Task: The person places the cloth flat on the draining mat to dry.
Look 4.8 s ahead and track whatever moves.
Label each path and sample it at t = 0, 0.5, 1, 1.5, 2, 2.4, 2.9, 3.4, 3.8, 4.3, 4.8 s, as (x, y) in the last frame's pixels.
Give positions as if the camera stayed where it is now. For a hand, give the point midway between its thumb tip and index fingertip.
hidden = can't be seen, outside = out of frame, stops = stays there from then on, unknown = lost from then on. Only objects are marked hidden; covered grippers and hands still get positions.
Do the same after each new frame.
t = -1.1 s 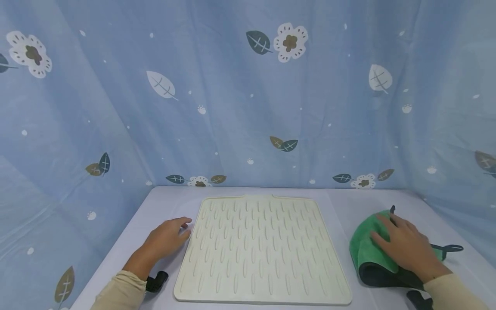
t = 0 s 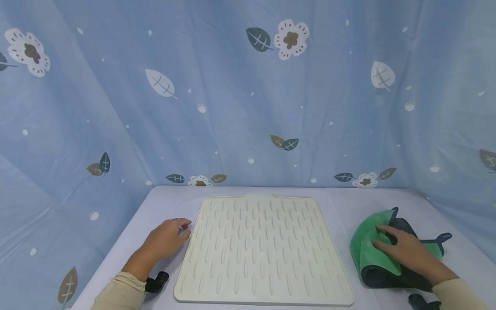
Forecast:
green and dark gray cloth: (391, 250) (391, 250) (388, 249) (383, 249) (369, 238) (352, 230) (324, 221) (295, 222) (276, 226) (266, 232) (266, 237)
right hand: (376, 234) (375, 240) (376, 235) (373, 225) (364, 213) (350, 205) (324, 195) (292, 197) (273, 202) (259, 207) (257, 218)

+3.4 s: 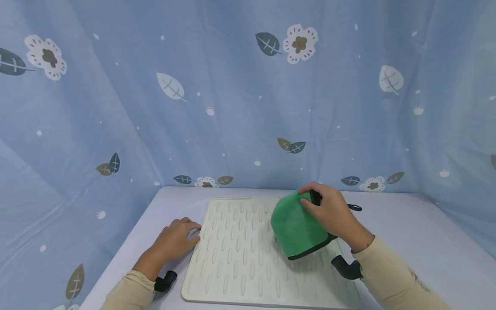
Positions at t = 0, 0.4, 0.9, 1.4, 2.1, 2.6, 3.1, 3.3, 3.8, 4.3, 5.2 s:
green and dark gray cloth: (303, 225) (284, 228) (275, 233) (273, 239) (274, 242) (272, 241) (276, 237) stops
left hand: (196, 236) (196, 236) (196, 236) (196, 236) (195, 238) (195, 235) (197, 234) (197, 234) (198, 234) (235, 236) (270, 275)
right hand: (299, 199) (280, 204) (267, 209) (264, 220) (266, 233) (267, 231) (289, 233) (292, 240) (295, 256) (296, 261) (296, 262)

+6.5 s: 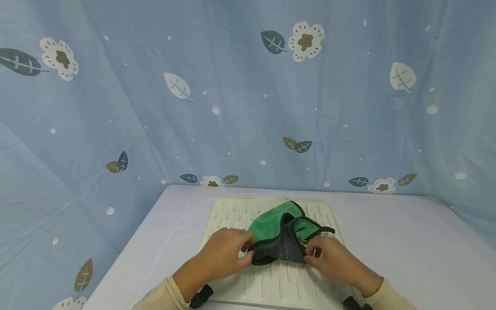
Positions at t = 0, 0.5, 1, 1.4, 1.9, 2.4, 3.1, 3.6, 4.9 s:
green and dark gray cloth: (282, 235) (279, 235) (279, 235) (277, 232) (272, 241) (270, 243) (269, 251) (269, 251) (271, 256)
left hand: (248, 256) (235, 256) (250, 242) (235, 235) (214, 237) (203, 246) (204, 260) (206, 258) (203, 273)
right hand: (304, 263) (304, 262) (302, 261) (304, 253) (310, 247) (315, 255) (309, 275) (310, 280) (320, 290)

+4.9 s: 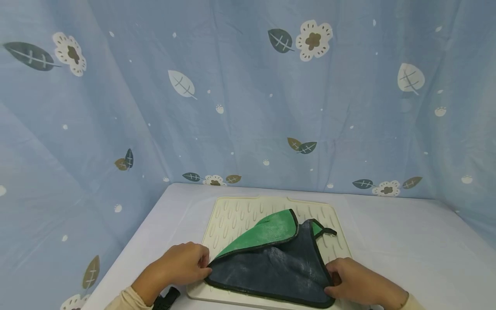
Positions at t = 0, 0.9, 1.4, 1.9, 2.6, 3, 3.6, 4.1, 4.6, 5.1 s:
green and dark gray cloth: (274, 260) (277, 262) (278, 264) (279, 263) (269, 251) (268, 247) stops
left hand: (205, 276) (283, 238) (292, 244) (285, 234) (246, 198) (233, 197) (224, 203) (224, 209) (212, 249) (215, 256)
right hand: (324, 296) (323, 295) (321, 296) (323, 298) (322, 297) (322, 296) (321, 294) (322, 277) (320, 280) (323, 287)

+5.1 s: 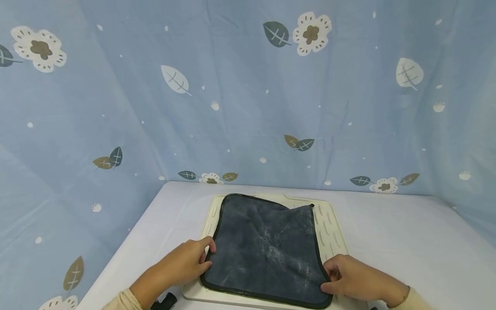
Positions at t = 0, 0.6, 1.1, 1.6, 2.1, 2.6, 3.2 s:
left hand: (212, 264) (210, 276) stops
right hand: (327, 292) (336, 299) (321, 247) (314, 216) (313, 212) stops

